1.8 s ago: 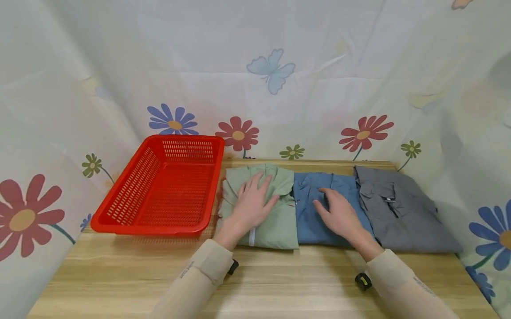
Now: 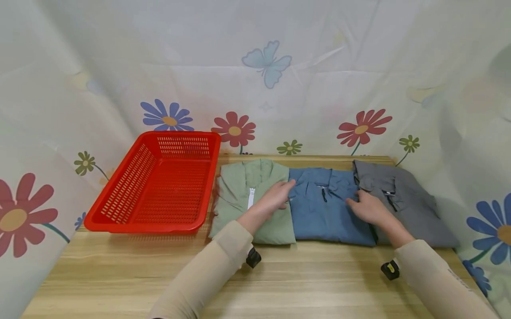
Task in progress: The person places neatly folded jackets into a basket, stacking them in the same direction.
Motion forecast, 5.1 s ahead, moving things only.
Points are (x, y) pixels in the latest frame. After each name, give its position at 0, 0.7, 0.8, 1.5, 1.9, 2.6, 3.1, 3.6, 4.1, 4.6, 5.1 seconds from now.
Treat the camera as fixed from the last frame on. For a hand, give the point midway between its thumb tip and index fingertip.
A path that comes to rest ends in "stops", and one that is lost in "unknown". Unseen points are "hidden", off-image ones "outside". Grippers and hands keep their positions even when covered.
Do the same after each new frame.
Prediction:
left hand: (286, 180) (289, 185) (290, 186) (293, 189) (293, 188) (295, 188) (291, 185) (293, 186) (291, 181) stops

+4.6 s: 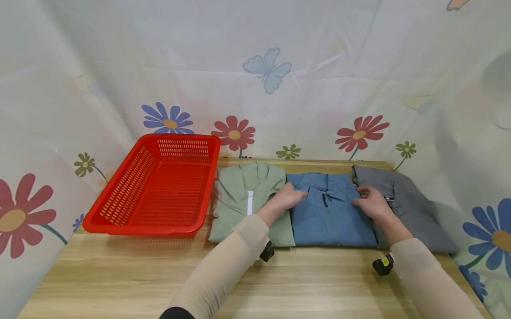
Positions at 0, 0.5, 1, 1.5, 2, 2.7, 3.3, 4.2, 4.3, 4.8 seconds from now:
folded blue jacket: (330, 207) (332, 208) (332, 210) (334, 211) (335, 210) (335, 200) (322, 194) (288, 187) (283, 185) (261, 183)
left hand: (291, 185) (293, 184) (293, 184) (291, 190) (292, 187) (294, 179) (281, 172) (247, 164) (242, 163) (222, 158)
right hand: (348, 194) (351, 194) (353, 196) (355, 198) (353, 192) (352, 180) (341, 174) (312, 165) (307, 165) (288, 163)

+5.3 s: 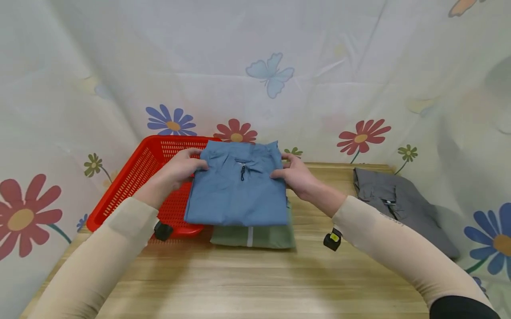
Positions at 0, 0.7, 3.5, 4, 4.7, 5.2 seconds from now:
folded blue jacket: (240, 183) (205, 183) (171, 196) stops
left hand: (204, 158) (174, 160) unknown
right hand: (269, 163) (239, 164) (194, 171) (196, 173) (227, 173) (239, 186)

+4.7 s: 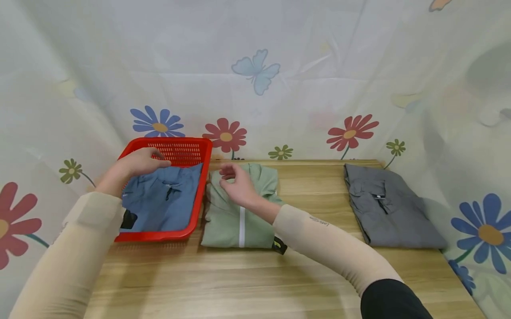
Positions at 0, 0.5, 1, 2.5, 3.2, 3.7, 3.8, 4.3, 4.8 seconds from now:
folded light green jacket: (243, 206) (243, 206) (245, 206) hidden (278, 208) (279, 208) (279, 207) (279, 208) (275, 209)
left hand: (164, 162) (184, 162) (197, 163) (244, 181) (250, 185) (245, 186) (243, 187) (246, 198) (240, 196)
right hand: (216, 173) (229, 187) (234, 195) unknown

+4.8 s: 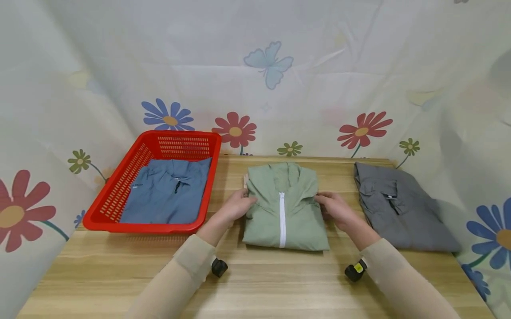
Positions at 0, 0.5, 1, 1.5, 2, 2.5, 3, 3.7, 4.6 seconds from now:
folded light green jacket: (284, 206) (283, 208) (282, 209) (286, 210) (288, 205) (284, 198) (271, 192) (239, 183) (204, 178)
left hand: (248, 192) (245, 190) (243, 192) (246, 193) (247, 186) (244, 178) (230, 170) (204, 162) (175, 156)
right hand: (307, 195) (306, 196) (304, 198) (307, 197) (310, 190) (308, 183) (298, 175) (268, 166) (236, 158)

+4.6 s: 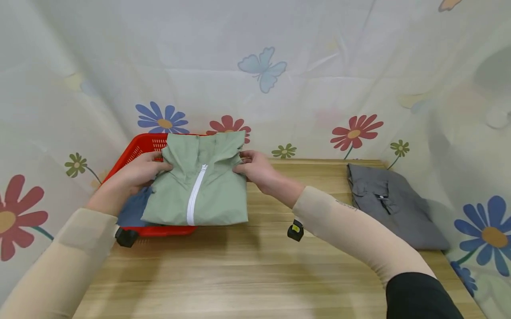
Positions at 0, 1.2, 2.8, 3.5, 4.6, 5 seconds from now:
folded light green jacket: (200, 180) (166, 180) (159, 187) stops
left hand: (170, 159) (135, 160) (131, 163) (160, 163) (216, 193) (237, 203)
right hand: (231, 161) (198, 163) (232, 187) (274, 201) (327, 183) (352, 178)

